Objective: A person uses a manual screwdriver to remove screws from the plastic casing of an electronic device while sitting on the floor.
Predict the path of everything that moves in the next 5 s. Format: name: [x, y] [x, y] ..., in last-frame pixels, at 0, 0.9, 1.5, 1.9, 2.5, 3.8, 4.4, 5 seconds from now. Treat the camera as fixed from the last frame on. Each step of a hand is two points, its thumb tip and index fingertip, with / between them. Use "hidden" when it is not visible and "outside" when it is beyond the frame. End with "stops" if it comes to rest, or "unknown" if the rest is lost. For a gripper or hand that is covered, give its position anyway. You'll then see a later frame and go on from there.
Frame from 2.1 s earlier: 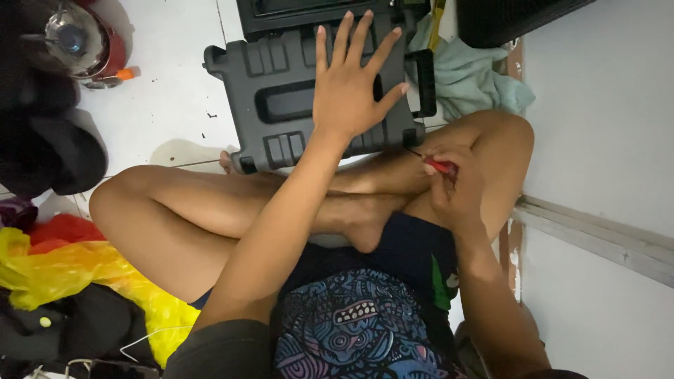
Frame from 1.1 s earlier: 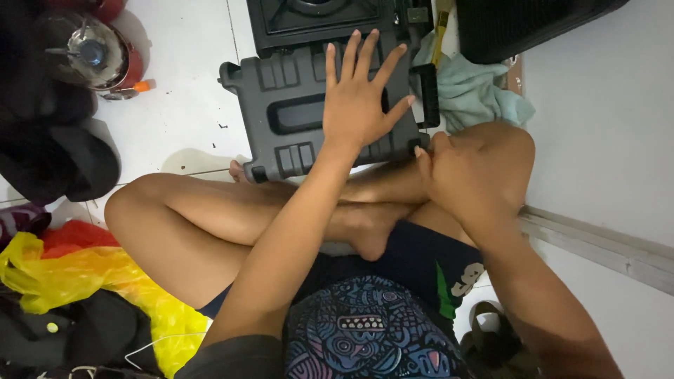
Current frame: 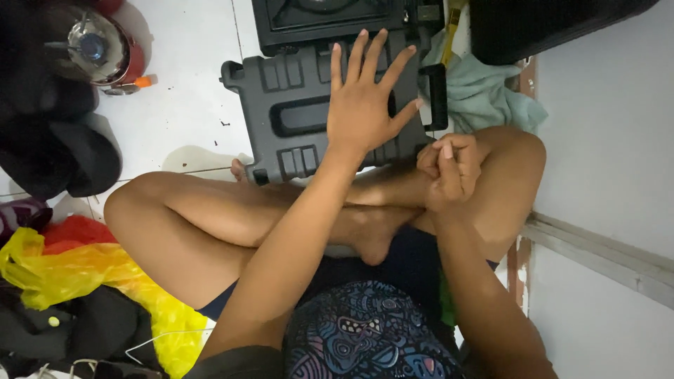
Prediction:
red-handled screwdriver: hidden [518, 194] hidden hidden hidden [417, 141] [421, 144] [425, 148]
right hand: [446, 149]/[437, 144] [447, 151]/[453, 145] [441, 135]/[424, 142] [438, 150]/[445, 128] [434, 152]/[425, 149] [414, 134]/[417, 115] [408, 144]/[400, 145] [432, 136]/[445, 124]

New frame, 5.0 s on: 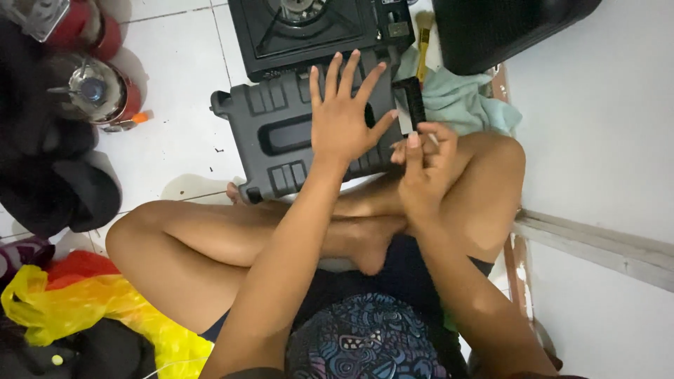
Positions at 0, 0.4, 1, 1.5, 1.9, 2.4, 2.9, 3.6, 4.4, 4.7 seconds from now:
red-handled screwdriver: [406, 151] [407, 153] [407, 157] [405, 155] [404, 153] [402, 150] [411, 160] [395, 149] [392, 144] [391, 141]
right hand: [412, 139]/[423, 127] [402, 137]/[396, 128] [410, 147]/[412, 142] [400, 139]/[392, 135] [409, 155]/[417, 146] [403, 145]/[390, 131] [397, 153]/[418, 162] [386, 142]/[379, 134] [389, 142]/[370, 133] [381, 142]/[384, 115]

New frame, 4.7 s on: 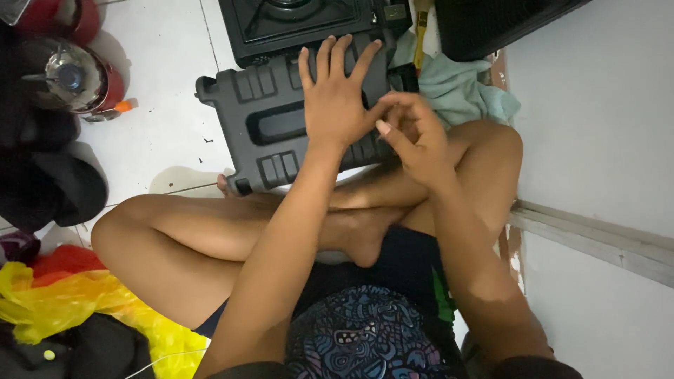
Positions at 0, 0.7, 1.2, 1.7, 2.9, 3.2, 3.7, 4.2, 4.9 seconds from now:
red-handled screwdriver: [392, 127] [401, 141] [409, 148] [412, 143] [405, 142] [398, 141] [405, 147] [398, 145] [398, 152]
right hand: [381, 128]/[384, 100] [386, 143]/[406, 133] [396, 158]/[403, 142] [421, 128]/[414, 117] [394, 144]/[410, 134] [387, 152]/[394, 139] [407, 129]/[395, 129] [398, 145]/[408, 142] [386, 158]/[401, 146]

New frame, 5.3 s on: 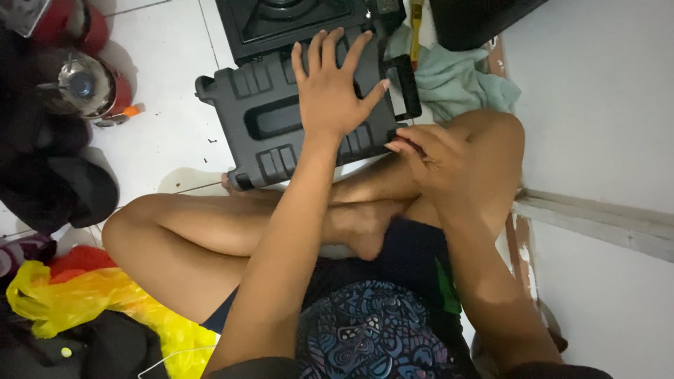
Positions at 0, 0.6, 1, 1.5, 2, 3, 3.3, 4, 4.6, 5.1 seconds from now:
red-handled screwdriver: [404, 143] [399, 140] [396, 142] [400, 148] [404, 149] [427, 161] [418, 177] [424, 164] [424, 162] [420, 166]
left hand: [387, 79]/[366, 31] [384, 80]/[366, 33] [383, 79]/[366, 33] [385, 83]/[368, 39] [385, 85]/[367, 40] [375, 85]/[366, 40] [355, 93]/[358, 75] [359, 173]/[359, 163] stops
right hand: [391, 142]/[401, 129] [390, 152]/[395, 134] [401, 138]/[391, 129] [399, 145]/[409, 125] [389, 158]/[403, 138] [419, 167]/[425, 153] [412, 181]/[417, 169] [414, 170]/[423, 158] stops

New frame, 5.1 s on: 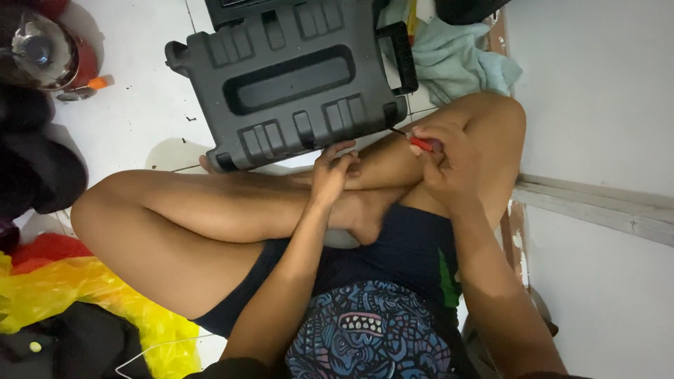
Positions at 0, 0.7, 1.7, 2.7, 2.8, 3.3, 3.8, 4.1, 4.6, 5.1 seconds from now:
red-handled screwdriver: [420, 142] [400, 117] hidden hidden hidden hidden hidden [400, 122] [398, 119] [400, 115]
right hand: [413, 145]/[419, 134] [404, 117]/[395, 110] [409, 129]/[411, 134] [409, 130]/[411, 136] [408, 129]/[410, 137] [402, 127]/[400, 131] [390, 120]/[401, 122] [398, 129]/[409, 117] [386, 136]/[389, 103] [396, 127]/[396, 107]

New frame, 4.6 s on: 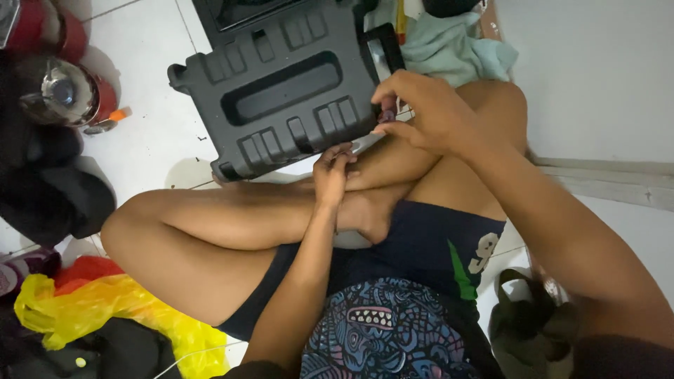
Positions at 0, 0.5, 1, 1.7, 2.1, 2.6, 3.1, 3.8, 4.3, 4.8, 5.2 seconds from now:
red-handled screwdriver: [386, 115] [387, 111] [388, 103] [392, 103] [386, 110] [388, 110] [385, 111] [386, 109] stops
right hand: [377, 133]/[376, 100] [386, 123]/[382, 103] [392, 118]/[377, 115] [379, 114]/[392, 97] [390, 108]/[384, 96] [382, 115]/[404, 100] [384, 110]/[379, 101] [380, 107]/[399, 94] [393, 87]/[380, 87] [378, 110]/[388, 95] [397, 89]/[385, 74]

